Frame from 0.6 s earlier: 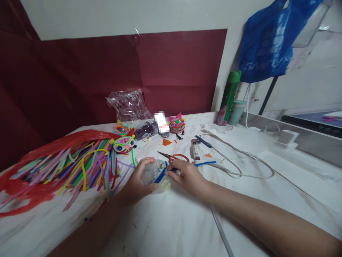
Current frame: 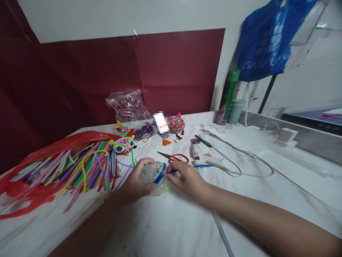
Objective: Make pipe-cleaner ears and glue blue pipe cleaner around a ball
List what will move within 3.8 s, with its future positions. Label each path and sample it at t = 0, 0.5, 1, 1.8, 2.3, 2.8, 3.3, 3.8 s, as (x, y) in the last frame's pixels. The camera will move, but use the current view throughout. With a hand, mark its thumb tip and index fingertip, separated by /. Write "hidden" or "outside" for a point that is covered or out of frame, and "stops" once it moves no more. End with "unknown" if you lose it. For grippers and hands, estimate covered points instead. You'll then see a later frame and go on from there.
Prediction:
blue pipe cleaner: (180, 169) (177, 172) (175, 176) stops
left hand: (156, 184)/(154, 163) (154, 188)/(156, 164) (157, 187)/(156, 167) (157, 191)/(158, 167) (159, 189)/(156, 169) stops
right hand: (166, 175)/(167, 176) (166, 178)/(168, 178) (165, 183)/(167, 182) (166, 180)/(167, 180) (165, 183)/(167, 181) (166, 180)/(167, 181) (165, 185)/(166, 184) (167, 181)/(168, 181)

